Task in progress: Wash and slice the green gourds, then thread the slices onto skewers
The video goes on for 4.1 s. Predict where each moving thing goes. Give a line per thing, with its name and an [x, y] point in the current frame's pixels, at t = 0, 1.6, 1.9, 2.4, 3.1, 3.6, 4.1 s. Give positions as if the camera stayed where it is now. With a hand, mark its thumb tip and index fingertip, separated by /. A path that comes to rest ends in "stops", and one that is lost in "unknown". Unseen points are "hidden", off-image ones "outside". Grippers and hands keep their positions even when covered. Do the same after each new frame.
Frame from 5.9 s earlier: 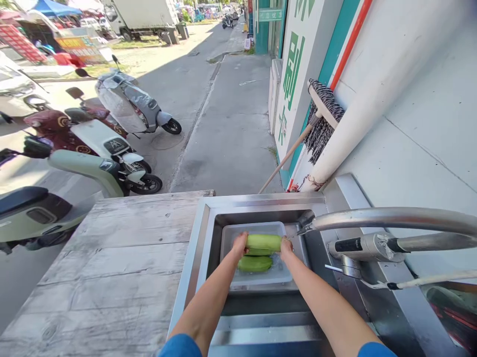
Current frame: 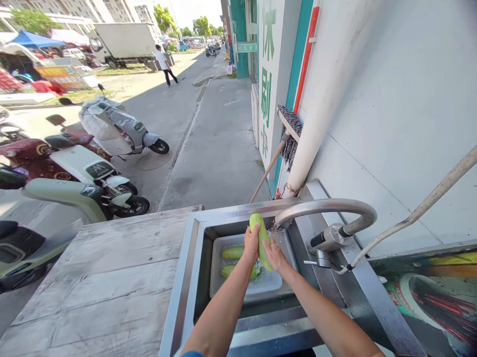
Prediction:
green gourd: [261, 241] [264, 250] [272, 259] [270, 252] [249, 245] [249, 244] [239, 249]
green gourd: [236, 271] [236, 271] [236, 271] [236, 271] [242, 271] [251, 256] [262, 240]
left hand: [258, 225]/[260, 227] [257, 232]/[259, 235] [257, 224]/[260, 226] [265, 232]/[264, 231] [245, 263]/[239, 263] unknown
right hand: [264, 241]/[264, 240] [263, 255]/[264, 250] [279, 251]/[267, 265] [270, 255]/[265, 262] [256, 254]/[256, 243] [260, 253]/[260, 243] [259, 246]/[269, 233]

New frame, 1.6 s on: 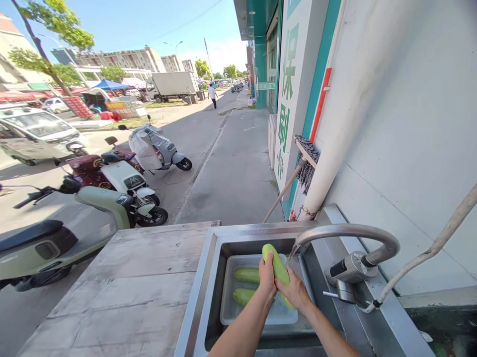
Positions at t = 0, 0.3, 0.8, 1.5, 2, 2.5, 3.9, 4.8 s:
green gourd: [279, 274] [288, 284] [286, 277] [261, 266] [261, 263] [256, 266] stops
green gourd: [245, 297] [245, 297] [245, 297] [255, 294] [266, 278] [278, 261] [279, 266] [278, 274]
left hand: [272, 252]/[274, 256] [273, 244]/[277, 247] [282, 254]/[280, 253] [258, 286]/[252, 286] unknown
right hand: [278, 279]/[279, 274] [295, 275]/[282, 291] [286, 279]/[280, 286] [269, 278]/[269, 265] [273, 278]/[273, 266] [274, 268]/[284, 255] [278, 244]/[282, 238] [287, 243]/[282, 245]

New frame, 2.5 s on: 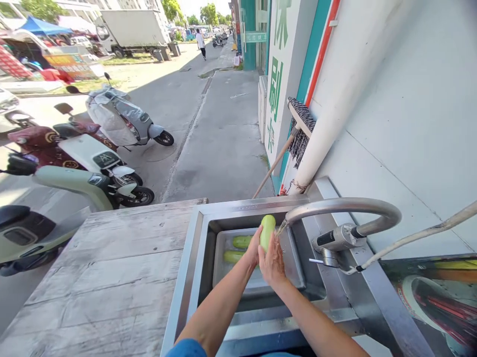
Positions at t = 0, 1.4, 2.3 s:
green gourd: [267, 236] [268, 243] [269, 253]
left hand: [267, 228]/[277, 234] [265, 228]/[278, 242] [272, 252]/[269, 234]
right hand: [263, 242]/[273, 229] [267, 219]/[272, 212] [276, 218]/[271, 220]

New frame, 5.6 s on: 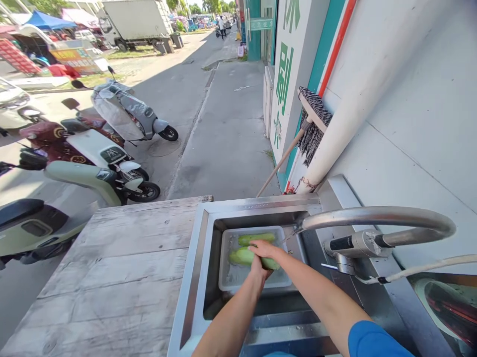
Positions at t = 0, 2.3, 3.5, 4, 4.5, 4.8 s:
green gourd: [236, 259] [236, 259] [236, 259] [253, 269] [268, 261] [268, 262]
white plastic tray: [254, 259] [257, 261] [257, 259] [254, 257] [255, 271] [256, 267]
left hand: [264, 245]/[270, 249] [244, 273]/[242, 272] [241, 277]/[240, 275] [240, 271]/[238, 273] [245, 244]/[240, 252] [252, 236]/[248, 243]
right hand: [249, 249]/[249, 242] [289, 261]/[287, 256] [278, 261]/[283, 254] [251, 246]/[257, 242] unknown

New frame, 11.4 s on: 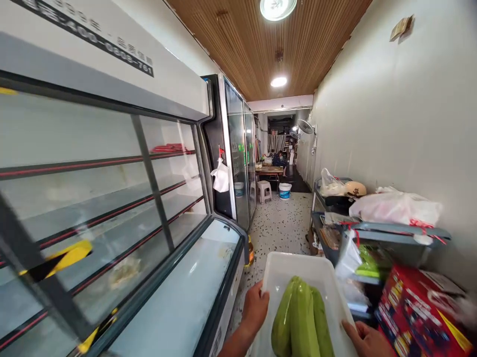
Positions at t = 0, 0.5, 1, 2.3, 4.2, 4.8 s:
green gourd: [321, 323] [291, 204] [290, 180] [279, 163] [275, 161] [275, 161]
green gourd: [282, 319] [278, 208] [281, 181] [275, 165] [273, 162] [273, 162]
green gourd: [302, 321] [286, 207] [286, 182] [277, 164] [274, 160] [274, 160]
white plastic tray: [302, 310] [285, 208] [288, 184] [277, 165] [275, 163] [273, 157]
left hand: [268, 291]/[273, 285] [272, 203]/[273, 202] [277, 181]/[278, 180] [271, 165]/[271, 166] [269, 164]/[270, 164] [271, 157]/[271, 157]
right hand: [342, 319]/[356, 341] [300, 207]/[303, 211] [294, 180]/[296, 182] [281, 165]/[281, 165] [278, 162]/[278, 162] [273, 158]/[271, 158]

